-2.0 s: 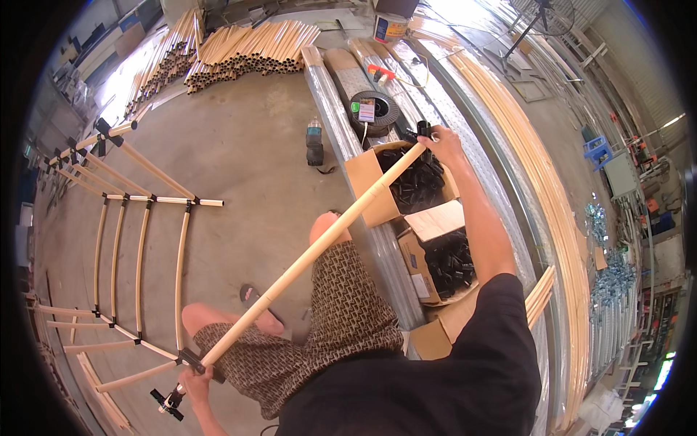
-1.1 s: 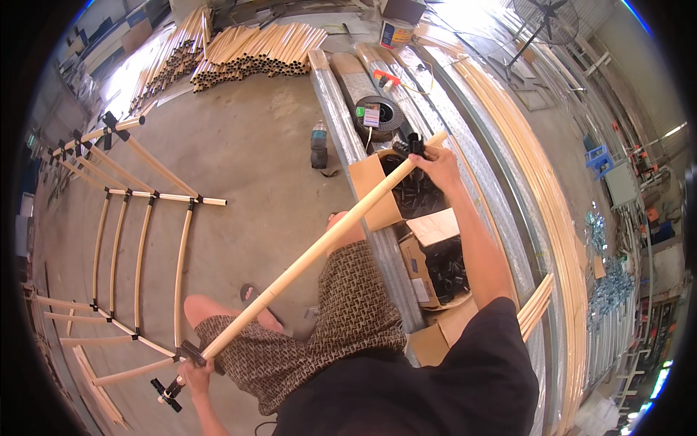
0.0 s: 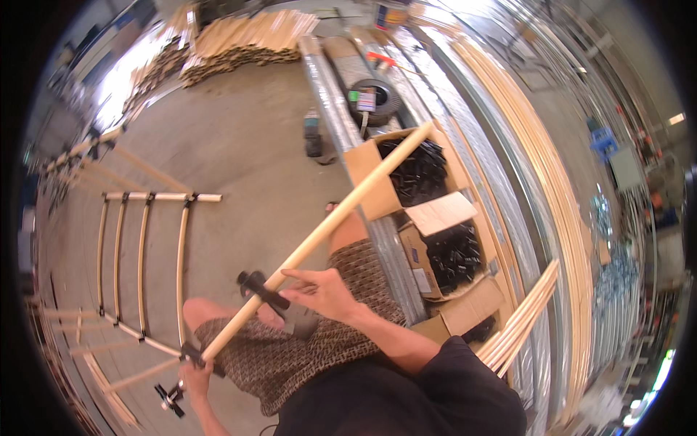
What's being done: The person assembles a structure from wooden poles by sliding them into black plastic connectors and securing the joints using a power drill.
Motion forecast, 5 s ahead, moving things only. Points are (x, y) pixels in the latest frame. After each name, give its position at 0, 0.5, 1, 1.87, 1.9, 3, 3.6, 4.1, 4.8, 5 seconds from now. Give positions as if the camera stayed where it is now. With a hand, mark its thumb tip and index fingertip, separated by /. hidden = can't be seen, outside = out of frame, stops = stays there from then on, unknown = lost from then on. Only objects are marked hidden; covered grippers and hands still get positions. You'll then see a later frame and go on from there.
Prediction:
long wooden pole: (296, 258) (304, 245) (307, 264) (304, 238) (303, 237) (307, 250) (314, 256) (307, 272) (305, 262) (305, 261)
black plastic connector: (262, 290) (238, 317) (232, 334) (238, 305) (238, 304) (254, 299) (260, 304) (271, 298) (273, 290) (271, 291)
black plastic connector: hidden hidden (421, 203) (431, 204) (431, 203) (431, 119) (433, 124) (437, 130) (420, 129) (391, 151)
left hand: (211, 362)/(200, 363) (199, 369)/(188, 367) (197, 372)/(185, 371) (192, 360)/(184, 364) (192, 361)/(184, 365) (199, 360)/(192, 360) (206, 362)/(194, 364) (210, 362)/(198, 359) stops
right hand: (291, 288)/(290, 267) (436, 192)/(435, 194) (419, 190)/(428, 198) (433, 224)/(436, 207) (433, 224)/(436, 207) (427, 123)/(442, 114) (430, 126)/(440, 118) (431, 133)/(442, 125) (422, 135)/(425, 127) (393, 161)/(396, 148)

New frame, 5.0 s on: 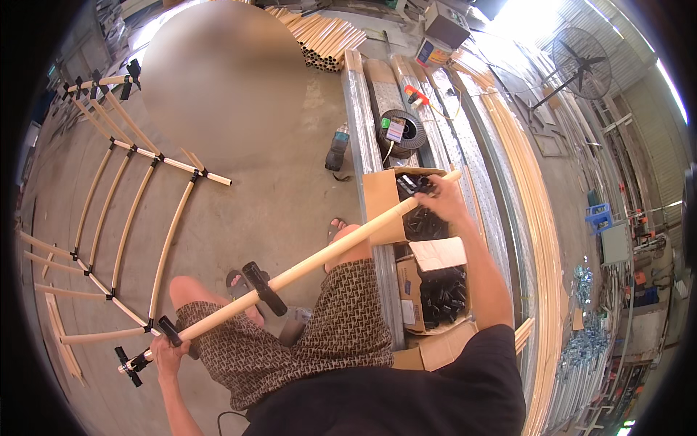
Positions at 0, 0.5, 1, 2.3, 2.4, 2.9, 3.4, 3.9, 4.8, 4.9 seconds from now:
long wooden pole: (304, 268) (291, 261) (282, 280) (234, 320) (236, 316) (256, 316) (268, 321) (264, 331) (253, 326) (250, 327)
black plastic connector: (264, 289) (252, 288) (255, 305) (259, 293) (258, 292) (282, 282) (297, 285) (298, 293) (268, 310) (267, 308)
black plastic connector: (417, 185) (379, 187) (360, 197) (344, 188) (341, 188) (354, 188) (364, 186) (373, 185) (360, 197) (354, 197)
teal cordless drill: (337, 150) (337, 150) (337, 150) (337, 150) (337, 150) (337, 150) (337, 150) (337, 150) (331, 200) (330, 201)
wooden pole frame: (123, 218) (123, 218) (123, 218) (123, 218) (123, 218) (123, 218) (132, 224) (136, 228) (144, 223) (144, 223)
left hand: (189, 343)/(174, 340) (184, 351)/(171, 349) (195, 369)/(180, 370) (210, 361)/(210, 331) (212, 360)/(210, 331) (155, 339)/(143, 326) (108, 346)/(114, 351) (115, 334)/(121, 341) (257, 332)/(250, 343) (258, 331)/(249, 342)
right hand: (417, 195)/(422, 184) (379, 195)/(387, 182) (364, 187)/(370, 185) (334, 207)/(348, 201) (338, 205)/(351, 197) (353, 212)/(341, 202) (363, 186)/(353, 194) (373, 189)/(364, 195) (331, 206)/(346, 196) (335, 205)/(348, 197)

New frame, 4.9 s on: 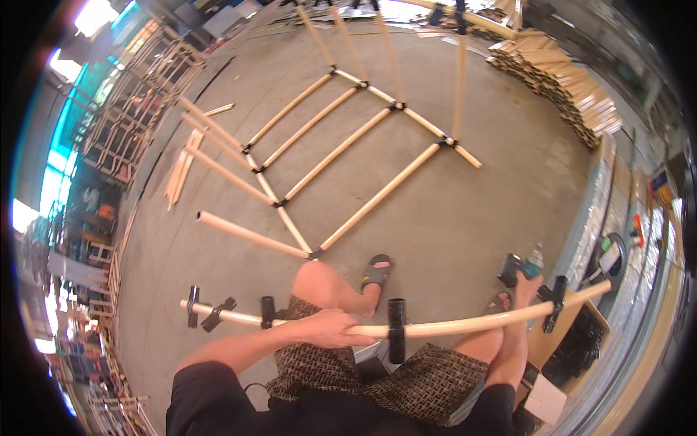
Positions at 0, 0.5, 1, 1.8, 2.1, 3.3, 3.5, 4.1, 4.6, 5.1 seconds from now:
long wooden pole: (365, 331) (296, 343) (278, 354) (264, 354) (235, 339) (233, 235) (230, 237) (252, 231) (272, 220) (223, 235)
black plastic connector: (396, 330) (330, 350) (299, 360) (270, 354) (239, 338) (241, 237) (246, 235) (254, 251) (256, 262) (240, 283)
black plastic connector: (554, 303) (534, 393) outside (400, 410) (363, 373) (372, 347) (397, 345) (412, 356) (438, 361) (242, 411)
teal cordless drill: (521, 269) (526, 366) (450, 415) (393, 342) (361, 316) (345, 310) stops
left hand: (370, 344)/(351, 338) (292, 361)/(290, 343) (276, 367)/(274, 349) (257, 363)/(250, 352) (230, 349)/(225, 340) (226, 241)/(213, 228) (231, 236)/(217, 221) (237, 248)/(227, 226) (243, 256)/(237, 229) (235, 265)/(227, 241)
right hand: (519, 272)/(533, 273) (523, 375)/(534, 384) (453, 417)/(464, 423) (393, 348)/(413, 335) (359, 317)/(375, 308) (370, 361)/(393, 358) (371, 343)/(388, 349) (387, 345)/(399, 349) (408, 349)/(425, 349) (263, 342)/(277, 341)

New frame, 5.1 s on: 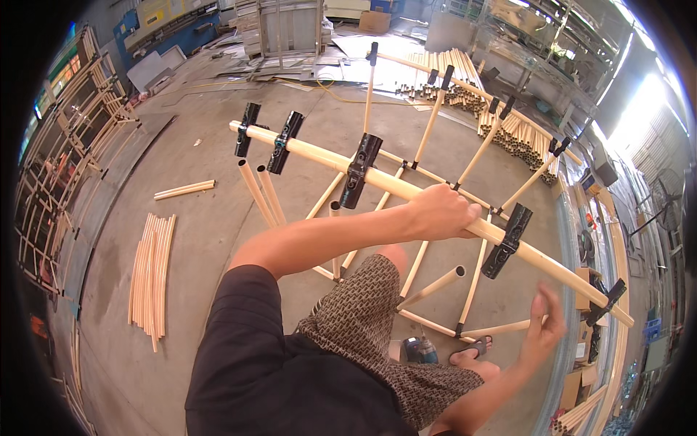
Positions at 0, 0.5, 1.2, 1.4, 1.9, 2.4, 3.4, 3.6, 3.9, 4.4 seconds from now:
long wooden pole: (446, 207) (423, 209) (400, 211) (398, 211) (399, 204) (394, 198) (392, 186) (393, 186) (398, 195) (395, 206)
black plastic connector: (507, 242) (491, 260) (500, 276) (502, 274) (504, 258) (503, 242) (506, 226) (503, 225) (496, 233) (492, 250)
black plastic connector: (606, 302) (573, 325) (572, 337) (575, 334) (593, 316) (597, 285) (603, 270) (602, 267) (588, 277) (578, 293)
left hand: (468, 239)/(455, 214) (440, 243)/(441, 219) (280, 154)/(270, 145) (281, 159)/(268, 148) (258, 158)/(249, 160) (253, 159)/(247, 154) (274, 164)/(267, 163) stops
right hand: (537, 293)/(543, 287) (488, 275)/(496, 264) (498, 287)/(505, 273) (502, 283)/(508, 270) (513, 264)/(518, 260) (516, 250)/(520, 244) (519, 234)/(522, 227) (516, 233)/(520, 225) (509, 242)/(512, 235) (503, 256)/(505, 250)

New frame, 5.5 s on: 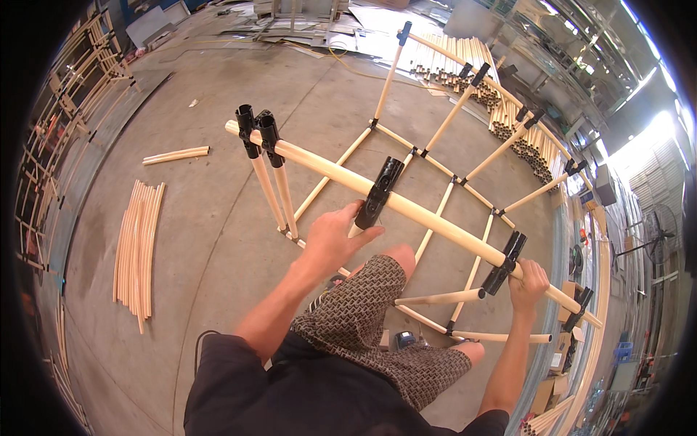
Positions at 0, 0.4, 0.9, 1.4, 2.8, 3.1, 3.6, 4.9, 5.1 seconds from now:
long wooden pole: (433, 222) (435, 216) (439, 203) (425, 222) (442, 242) (443, 244) (444, 247) (449, 256) (440, 253)
black plastic connector: (504, 264) (502, 252) (502, 231) (492, 262) (479, 260) (482, 262) (485, 268) (475, 268) (474, 266)
black plastic connector: (578, 310) (582, 300) (582, 273) (577, 311) (570, 323) (569, 326) (569, 332) (561, 337) (561, 331)
left hand: (371, 225)/(360, 204) (381, 209)/(368, 199) (382, 200)/(373, 191) (369, 211)/(356, 195) (480, 282)/(476, 268) (483, 284)/(478, 270) (484, 288)/(481, 275) (470, 297)/(472, 279) (425, 268)/(429, 247)
right hand: (516, 268)/(519, 265) (512, 257)/(519, 255) (510, 239)/(517, 236) (503, 270)/(511, 265) (489, 276)/(497, 271) (492, 278)/(496, 271) (491, 286)/(492, 274) (487, 284)/(490, 276) (484, 281)/(485, 276)

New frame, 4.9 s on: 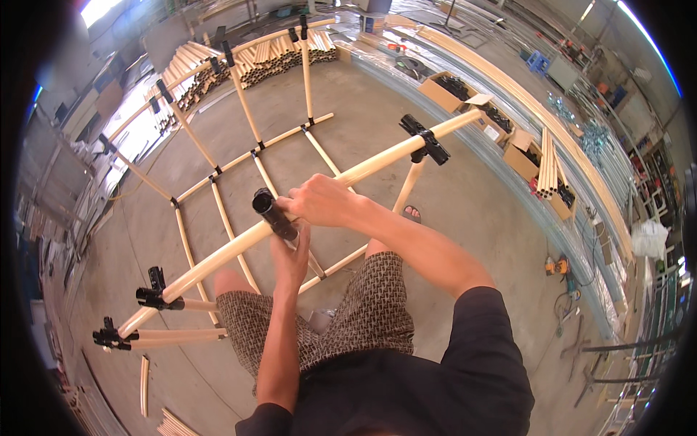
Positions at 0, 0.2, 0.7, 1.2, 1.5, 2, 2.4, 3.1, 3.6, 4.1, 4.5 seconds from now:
long wooden pole: (245, 240) (237, 249) (225, 249) (213, 265) (211, 264) (221, 266) (242, 257) (247, 240) (248, 233) (242, 241) (236, 240)
black plastic connector: (274, 215) (269, 217) (302, 199) (309, 199) (307, 195) (307, 206) (298, 216) (270, 219) (264, 216) stops
black plastic connector: (425, 140) (414, 139) (415, 148) (420, 152) (414, 149) (419, 145) (421, 148) (423, 144) (418, 128) stops
left hand: (305, 231)/(292, 219) (240, 272)/(229, 255) (127, 329)/(132, 330) (106, 326)/(110, 335) (108, 328)/(113, 336) (105, 336)/(112, 344) (105, 340)/(107, 342) (274, 247)/(265, 240) (268, 240)/(262, 229) (278, 241)/(265, 227) (285, 233)/(263, 232)
right hand: (296, 210)/(290, 203) (292, 212)/(287, 208) (315, 208)/(310, 199) (320, 205)/(321, 198) (323, 203)/(316, 196) (322, 207)/(323, 199) (311, 210)/(310, 203) (300, 213)/(297, 201) (416, 157)/(426, 150) stops

